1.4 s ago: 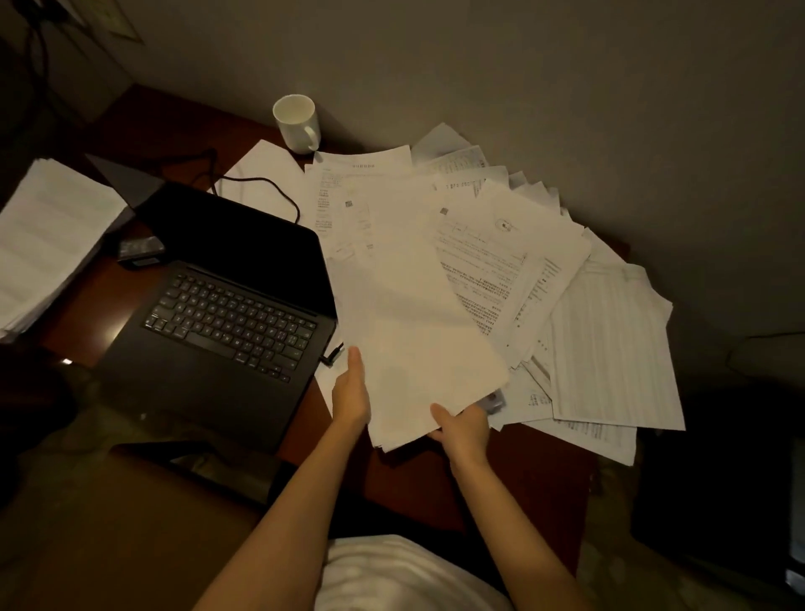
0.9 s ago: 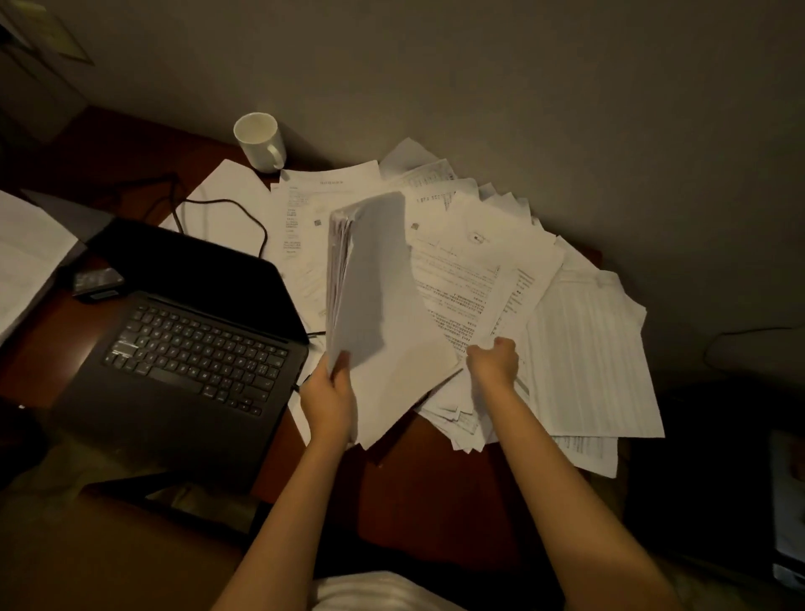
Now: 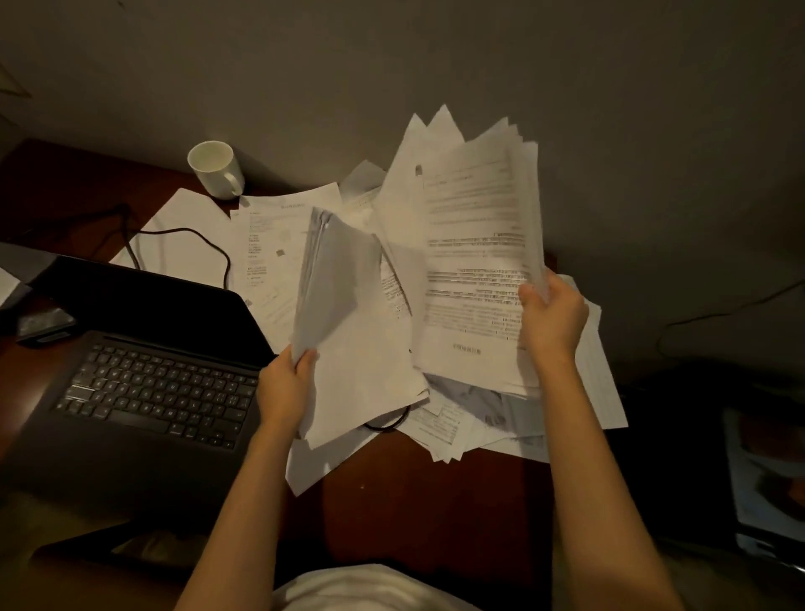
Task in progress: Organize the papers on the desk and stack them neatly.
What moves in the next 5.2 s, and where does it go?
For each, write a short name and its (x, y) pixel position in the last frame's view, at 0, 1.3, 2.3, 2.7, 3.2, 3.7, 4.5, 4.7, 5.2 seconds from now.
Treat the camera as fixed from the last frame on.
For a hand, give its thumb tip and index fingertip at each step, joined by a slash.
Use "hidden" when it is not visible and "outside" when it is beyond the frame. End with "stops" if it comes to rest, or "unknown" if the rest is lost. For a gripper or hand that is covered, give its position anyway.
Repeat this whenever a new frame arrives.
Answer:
thick stack of white papers: (352, 328) (334, 399) (402, 329) (466, 267) (460, 308) (461, 312) (418, 336) (400, 330) (344, 326)
printed contract pages with QR code: (472, 258) (418, 368) (402, 339) (463, 281) (458, 316) (443, 324) (420, 335) (401, 329) (345, 325)
document with round stamp: (462, 262) (462, 262) (462, 262) (462, 262) (462, 262) (462, 262) (462, 262) (462, 262) (458, 289)
left hand: (310, 351)/(311, 356) (322, 403)/(314, 393) (345, 359)/(346, 346) (399, 257)/(380, 233) (413, 234)/(418, 229) (374, 209)/(402, 217) (381, 379)/(382, 342) (363, 351)/(362, 331) (314, 344)/(306, 329)
right hand: (527, 284)/(529, 265) (490, 349)/(472, 351) (436, 375)/(439, 348) (498, 302)/(519, 284) (483, 327)/(501, 310) (481, 337)/(493, 320) (454, 337)/(453, 316) (450, 314)/(448, 306) (449, 331)/(481, 335)

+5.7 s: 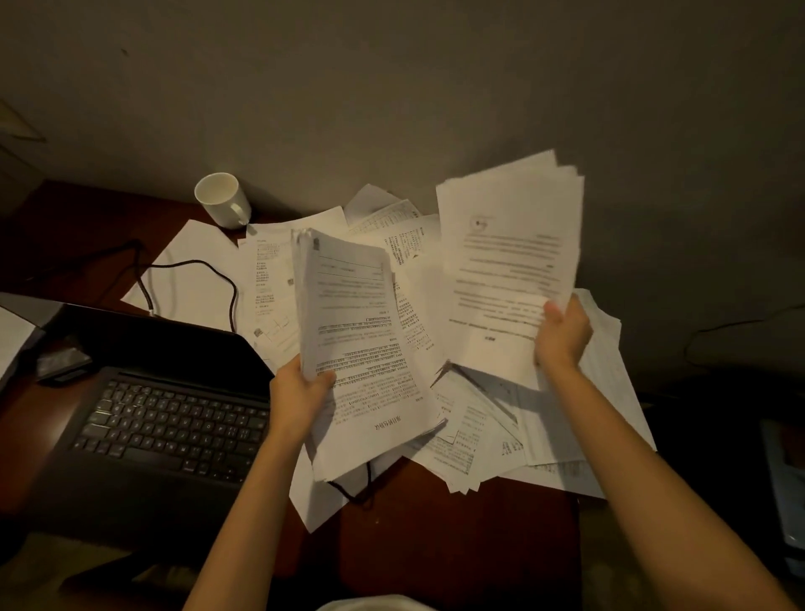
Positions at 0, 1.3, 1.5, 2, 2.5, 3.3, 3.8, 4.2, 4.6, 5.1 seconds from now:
thick stack of white papers: (360, 353) (498, 400) (456, 457) (446, 468) (429, 435) (372, 399) (386, 392) (387, 400) (399, 406) (418, 426)
document with round stamp: (506, 271) (525, 487) (477, 565) outside (457, 541) (367, 460) (396, 433) (397, 444) (408, 450) (426, 463)
gray striped spreadsheet pages: (610, 378) (610, 378) (610, 378) (610, 378) (610, 378) (610, 378) (564, 376) (567, 374) (567, 375) (574, 380)
left hand: (329, 374)/(324, 356) (425, 419)/(421, 411) (388, 468)/(374, 440) (390, 463)/(380, 445) (364, 422)/(384, 417) (360, 436)/(352, 406) (377, 430)/(368, 401) (377, 434)/(365, 405) (386, 436)/(378, 413) (406, 448)/(396, 426)
right hand: (554, 303)/(551, 291) (517, 441)/(538, 423) (498, 487)/(520, 468) (487, 488)/(496, 472) (467, 408)/(468, 384) (535, 424)/(594, 463) (560, 429)/(587, 426) (578, 405)/(587, 413) (585, 417)/(610, 417) (625, 431)/(605, 438)

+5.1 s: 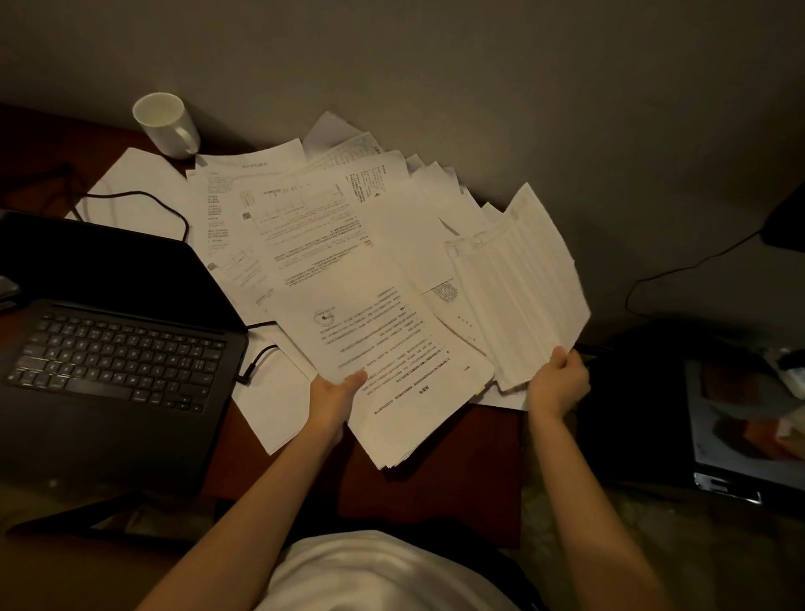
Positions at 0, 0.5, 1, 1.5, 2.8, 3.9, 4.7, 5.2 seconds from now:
thick stack of white papers: (377, 353) (366, 357) (377, 366) (388, 334) (388, 337) (383, 343) (349, 329) (356, 333)
gray striped spreadsheet pages: (522, 296) (445, 300) (382, 366) (397, 325) (392, 326) hidden hidden hidden
business license copy with ornate border: hidden (491, 284) (491, 284) (485, 263) (508, 186) (381, 322) (336, 289) (344, 306)
blank white sheet: (409, 233) (409, 233) (409, 233) (409, 233) (409, 233) (409, 233) (405, 227) (442, 154)
left hand: (365, 372)/(356, 354) (330, 362)/(351, 363) (362, 365)/(351, 368) (374, 348)/(355, 345) (376, 356)/(357, 350) (376, 355)/(360, 357) (334, 338)/(333, 337) (341, 344)/(336, 346)
right hand: (567, 351)/(550, 360) (459, 381)/(457, 379) (427, 424)/(431, 412) (475, 320)/(510, 287) (588, 216)/(574, 230) (446, 331)/(458, 324) (437, 259)/(452, 257) (525, 179)/(520, 183)

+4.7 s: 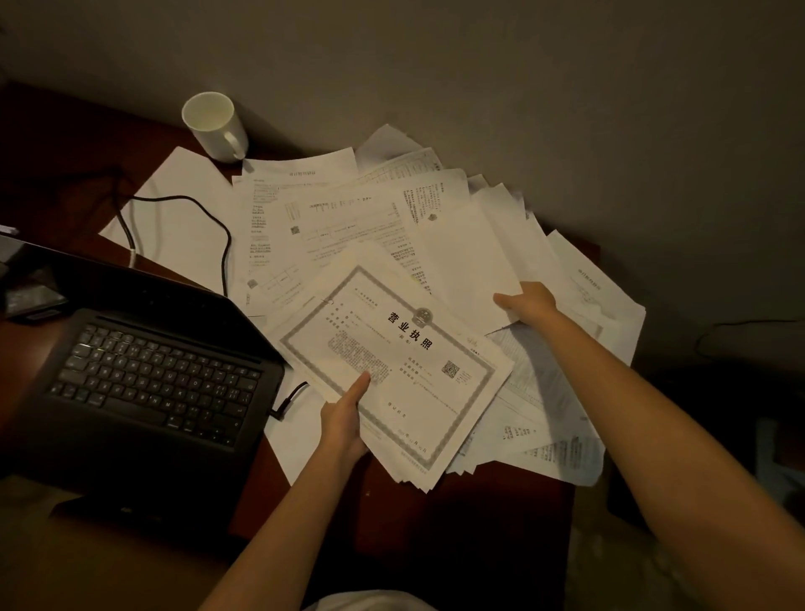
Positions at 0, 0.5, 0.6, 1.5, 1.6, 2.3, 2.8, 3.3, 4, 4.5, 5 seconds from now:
thick stack of white papers: (390, 368) (398, 374) (400, 373) (390, 369) (384, 365) (389, 364) (392, 370) (377, 391) (393, 378) (393, 368) (395, 371)
blank white sheet: (463, 262) (524, 200) (564, 169) (390, 376) (383, 371) (385, 364) (389, 375) hidden hidden hidden hidden
printed contract pages with QR code: (352, 229) (352, 229) (352, 229) (352, 229) (352, 229) (375, 232) (459, 186) (407, 392) (389, 392) (393, 375) (397, 384)
blank white sheet: (509, 227) (509, 227) (509, 227) (509, 227) (509, 227) (509, 227) (509, 227) (509, 227) (509, 227) (477, 243) (488, 198)
left hand: (373, 378)/(372, 374) (381, 386)/(374, 384) (382, 385)/(376, 385) (373, 385)/(366, 394) (370, 385)/(365, 396) (371, 384)/(360, 390) (373, 386)/(366, 392) (337, 378)/(361, 377) (372, 390)/(361, 387) stops
right hand: (494, 296)/(509, 291) (619, 230)/(609, 231) (633, 242)/(639, 228) (485, 394)/(501, 384) (483, 357)/(511, 333) (443, 266)/(441, 277) (536, 197)/(523, 188) (457, 336)/(446, 327) (434, 309)/(452, 335) (475, 277)/(480, 294) (484, 253)/(491, 253)

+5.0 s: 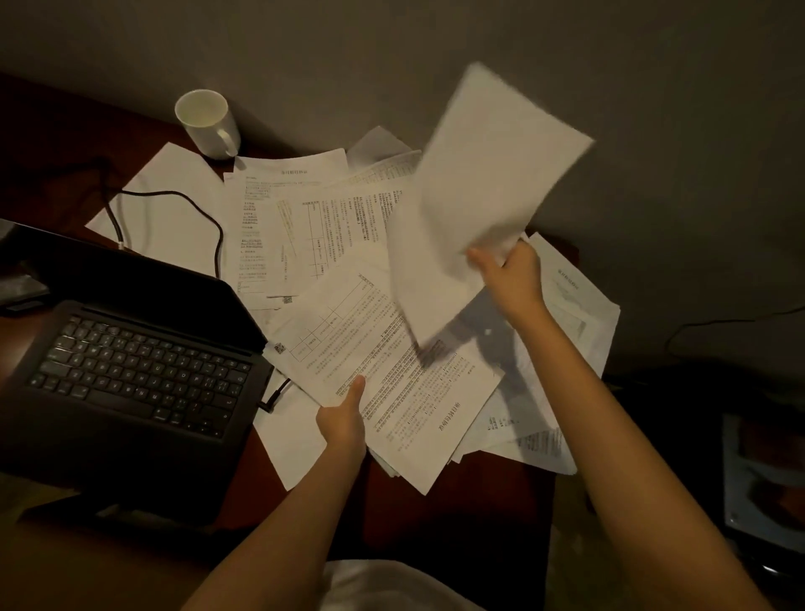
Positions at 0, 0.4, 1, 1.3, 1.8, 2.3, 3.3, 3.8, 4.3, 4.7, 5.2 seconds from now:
thick stack of white papers: (384, 365) (385, 368) (377, 365) (384, 359) (384, 358) (385, 360) (386, 370) (383, 369) (383, 386) (375, 376) (382, 373)
blank white sheet: (475, 195) (403, 367) (378, 367) (387, 360) (388, 359) (387, 366) (386, 377) (382, 377) (389, 413) hidden hidden
printed table forms: (544, 337) (544, 337) (544, 337) (544, 337) (509, 334) (521, 302) (603, 66) (547, 193) (511, 275) (443, 383) (453, 348)
loose printed text sheet: hidden hidden hidden hidden hidden hidden hidden hidden (365, 268) (356, 318) (348, 328)
left hand: (363, 379)/(349, 382) (343, 397)/(353, 387) (367, 386)/(347, 381) (368, 384)/(338, 384) (366, 384)/(339, 385) (367, 385)/(345, 384) (332, 381)/(344, 383) (325, 383)/(343, 380) (322, 380)/(343, 376) (350, 387)/(343, 382) (340, 383)/(338, 382)
right hand: (471, 248)/(477, 249) (432, 314)/(440, 315) (413, 314)/(420, 317) (486, 306)/(516, 272) (498, 293)/(515, 290) (534, 235)/(532, 237) (662, 100)/(648, 110) unknown

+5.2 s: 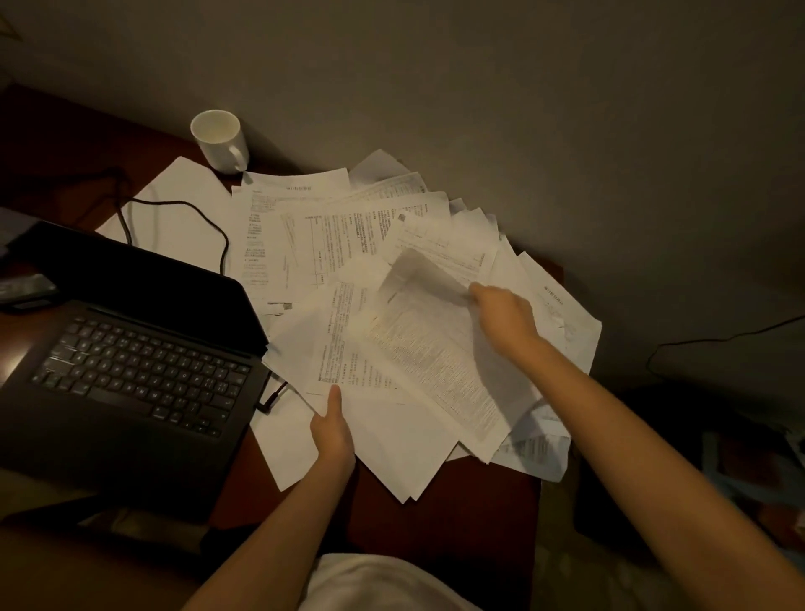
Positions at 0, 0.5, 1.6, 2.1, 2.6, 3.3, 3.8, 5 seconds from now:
thick stack of white papers: (377, 378) (377, 379) (437, 329) (467, 333) (501, 337) (477, 285) (468, 276) (396, 309)
printed table forms: (447, 353) (411, 366) (433, 363) (448, 366) (464, 370) (458, 308) (460, 297) (397, 319)
loose printed text sheet: (346, 334) (321, 345) hidden hidden hidden hidden hidden hidden
left hand: (337, 387)/(334, 386) (348, 377)/(338, 385) (379, 356)/(358, 331) unknown
right hand: (485, 298)/(476, 296) (435, 320)/(449, 301) (492, 350)/(499, 321) unknown

